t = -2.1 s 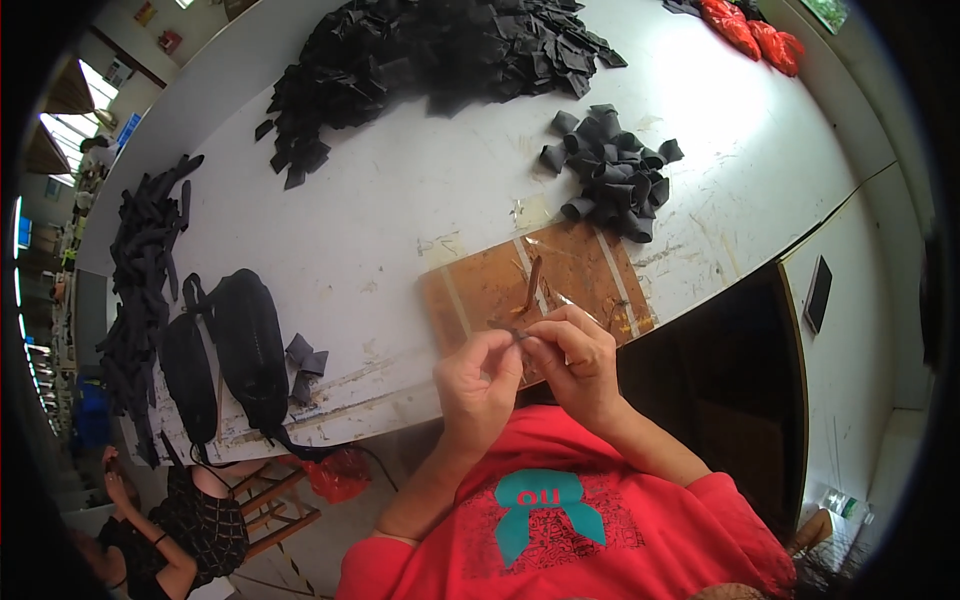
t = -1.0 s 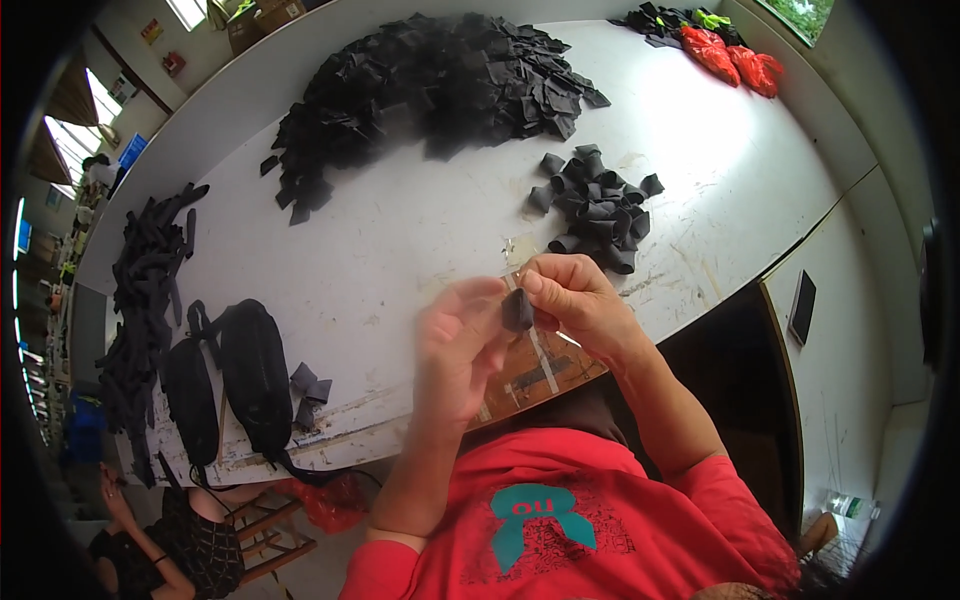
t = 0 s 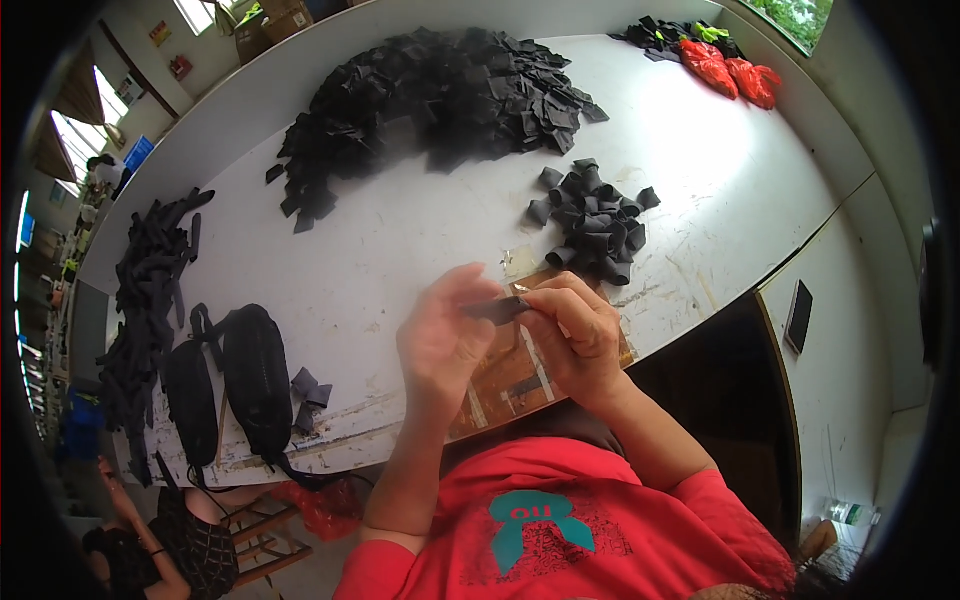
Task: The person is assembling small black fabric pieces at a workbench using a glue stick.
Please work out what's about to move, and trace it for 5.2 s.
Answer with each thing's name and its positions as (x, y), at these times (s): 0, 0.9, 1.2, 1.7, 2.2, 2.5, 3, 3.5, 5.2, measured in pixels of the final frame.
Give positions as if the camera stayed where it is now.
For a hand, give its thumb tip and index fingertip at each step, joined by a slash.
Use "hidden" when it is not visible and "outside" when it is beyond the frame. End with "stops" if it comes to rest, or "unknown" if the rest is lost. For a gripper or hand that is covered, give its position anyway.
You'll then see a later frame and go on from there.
black fabric piece: (497, 310) (499, 305) (524, 299) (514, 306) (515, 304) (521, 307) (577, 220) hidden hidden
pile of black fabric loops: (594, 220) (594, 220) (594, 220) (594, 220) (594, 220) (594, 220) (594, 220) (610, 215) (625, 219)
left hand: (486, 317)/(482, 285) (495, 313)/(500, 308) (494, 302)/(502, 288) (491, 312)/(494, 303) (498, 304)/(501, 293) (493, 311)/(494, 307) (406, 320)/(407, 323) (401, 326)/(399, 329) (400, 330)/(402, 330)
right hand: (519, 317)/(525, 300) (510, 316)/(521, 303) (524, 315)/(531, 287) (511, 317)/(519, 304) (513, 315)/(527, 306) (515, 315)/(534, 309) (570, 226)/(587, 225) (572, 248)/(577, 226) (526, 243)/(522, 210)

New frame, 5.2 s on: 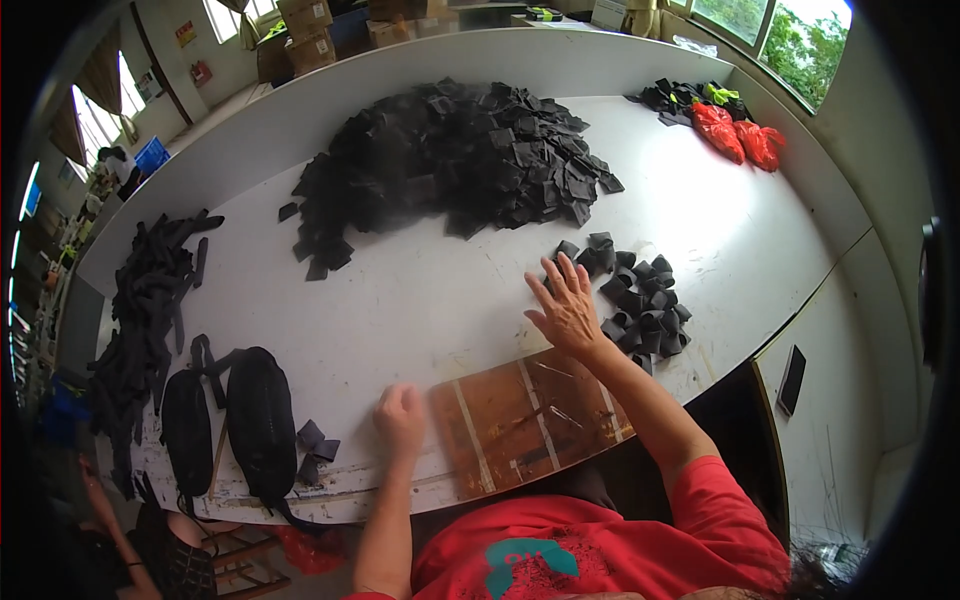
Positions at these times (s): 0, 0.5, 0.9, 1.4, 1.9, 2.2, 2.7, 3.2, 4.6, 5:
pile of black fabric loops: (636, 297) (655, 291) (647, 288) stops
bunch of flat black fabric squares: hidden hidden hidden (556, 195) (556, 195) (519, 201) (477, 264) (399, 388) (410, 410) (442, 419)
small stack of black fabric squares: hidden hidden hidden hidden hidden hidden (554, 237) (484, 379) stops
left hand: (410, 390)/(411, 390) (412, 391)/(413, 392) (412, 392)/(411, 393) (414, 393)/(414, 394) (417, 394)/(417, 393) (419, 392)/(417, 395) (419, 389)/(417, 392) (366, 397)/(382, 404) (449, 367)/(450, 350) (423, 363)/(422, 355)
right hand: (538, 314)/(537, 283) (589, 255)/(590, 243) (626, 327)/(575, 340) (557, 232)/(568, 191) (543, 211)/(534, 175) (551, 200)/(542, 181) (516, 272)/(506, 255) (438, 388)/(434, 370) (546, 352)/(543, 345) (556, 438)/(551, 433)

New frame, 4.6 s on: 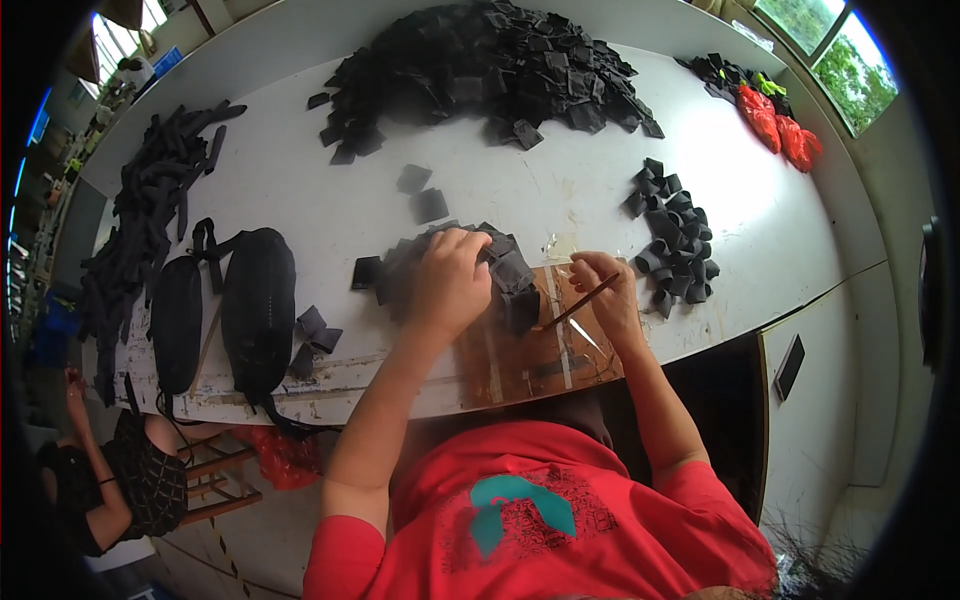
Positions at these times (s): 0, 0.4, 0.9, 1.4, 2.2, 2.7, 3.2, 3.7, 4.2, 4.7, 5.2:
black fabric piece: hidden (447, 238) (517, 384) (523, 388) (548, 336) (567, 276) (563, 290) (553, 279) (587, 276) (566, 284) (546, 280)
bunch of flat black fabric squares: (447, 277) (496, 279) stops
left hand: (475, 260)/(480, 242) (450, 250)/(451, 241) (492, 369)/(510, 350) (523, 372)/(522, 370) (546, 349)/(543, 330) (545, 274)/(559, 257) (585, 278)/(586, 259) (524, 266)/(526, 260) (589, 277)/(590, 261) (573, 281)/(574, 272) (557, 290)/(554, 289)
right hand: (576, 263)/(571, 258) (576, 353)/(571, 347) (542, 364)/(535, 372) (541, 363)/(547, 350) (572, 335)/(564, 333) (610, 245)/(605, 284) (592, 306)/(605, 270) (593, 296)/(608, 282) (592, 294)/(601, 276) (582, 300)/(599, 294) (580, 295)/(595, 290)

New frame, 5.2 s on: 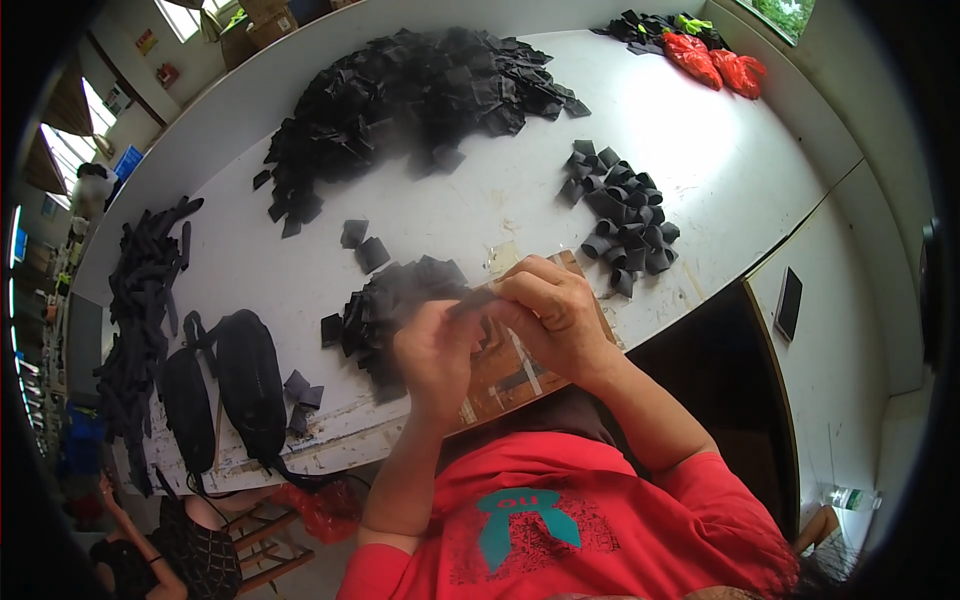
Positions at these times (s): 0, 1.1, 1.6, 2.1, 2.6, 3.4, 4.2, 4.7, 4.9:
black fabric piece: (473, 301) (514, 321) (576, 232) stops
black fabric piece: (354, 232) (354, 232) (353, 232) (476, 341) (491, 356) (499, 359) (498, 306) (466, 298) (487, 300)
left hand: (474, 311)/(475, 310) (491, 342)/(494, 338) (353, 239)/(337, 235) (470, 351)/(470, 341) (482, 354)/(480, 350) (483, 371)/(477, 347) (479, 298)/(460, 261) (418, 302)/(430, 296) (469, 306)/(463, 283)
right hand: (492, 312)/(505, 303) (535, 336)/(533, 324) (578, 268)/(584, 256) (478, 364)/(487, 347) (491, 384)/(500, 358) (509, 355)/(511, 355) (503, 280)/(507, 288) (492, 312)/(502, 293) (498, 313)/(504, 299)

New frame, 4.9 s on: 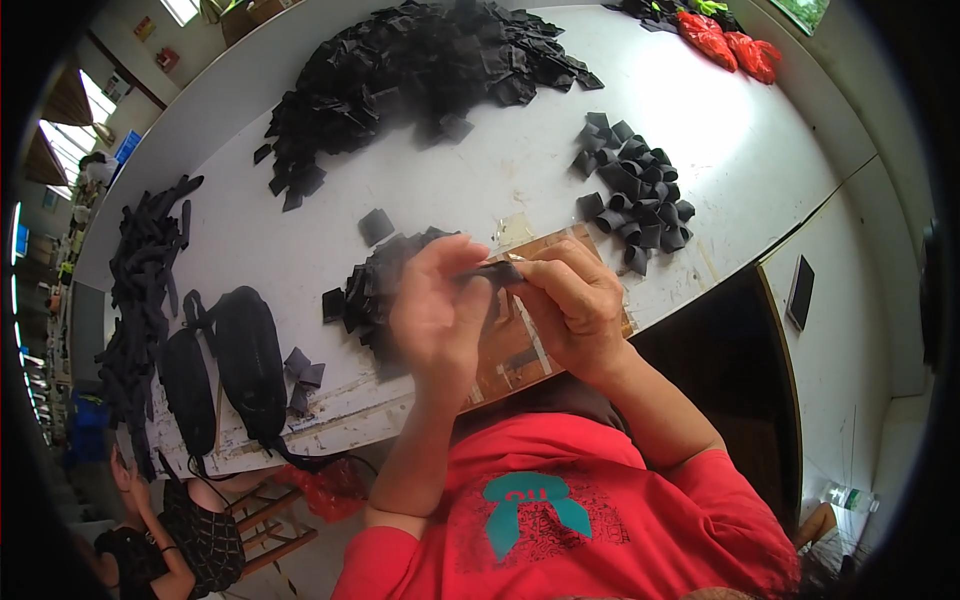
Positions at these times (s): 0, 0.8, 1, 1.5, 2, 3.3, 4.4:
black fabric piece: (497, 273) (598, 226) stops
black fabric piece: (375, 226) (388, 225) (489, 343) (518, 369) (498, 341) (500, 284) (479, 274)
left hand: (479, 278)/(472, 254) (381, 244)/(379, 238) (462, 346)/(471, 342) (497, 350)/(499, 350) (492, 348)/(490, 342) (475, 270)/(479, 237) (487, 277)/(483, 285)
right hand: (510, 286)/(517, 272) (538, 315)/(534, 320) (504, 317)/(487, 329) (512, 334)/(509, 343) (505, 354)/(512, 329) (500, 248)/(507, 279) (511, 292)/(517, 271)

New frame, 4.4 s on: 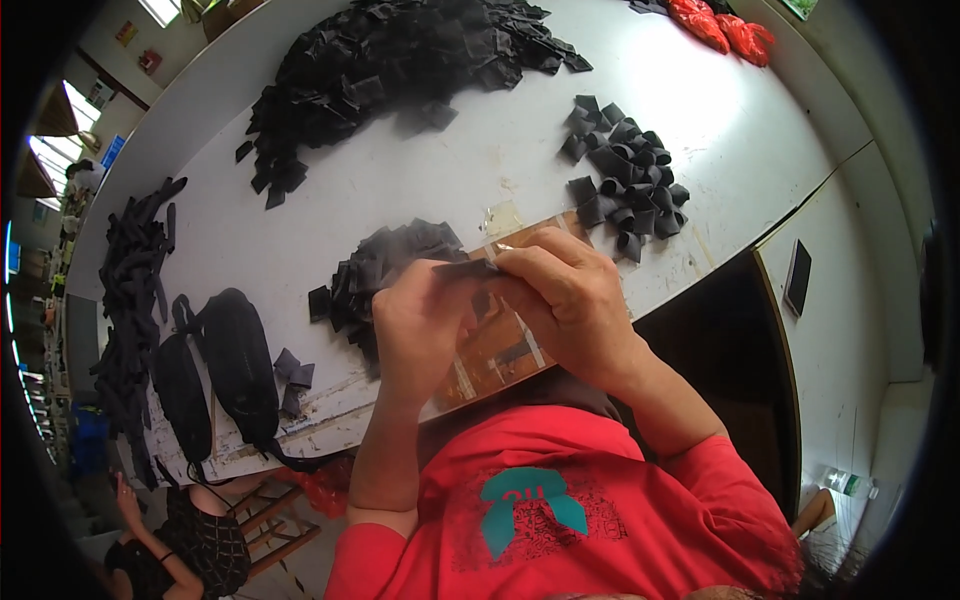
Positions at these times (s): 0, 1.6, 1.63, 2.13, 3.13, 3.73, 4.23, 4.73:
black fabric piece: (465, 270) (555, 185) stops
black fabric piece: hidden (509, 338) (507, 339) (496, 338) (487, 277) (488, 261) (480, 267) (471, 274)
left hand: (473, 273)/(470, 281) (491, 344)/(493, 344) (490, 343)/(492, 343) (480, 335)/(473, 328) (466, 270)/(462, 243) (481, 269)/(479, 262) (484, 263)/(483, 251) (422, 270)/(442, 254)
right hand: (499, 288)/(504, 267) (505, 335)/(510, 327) (508, 331)/(515, 320) (507, 338)/(506, 327) (490, 245)/(503, 278) (490, 287)/(507, 266) (491, 283)/(505, 266) (495, 284)/(484, 258)

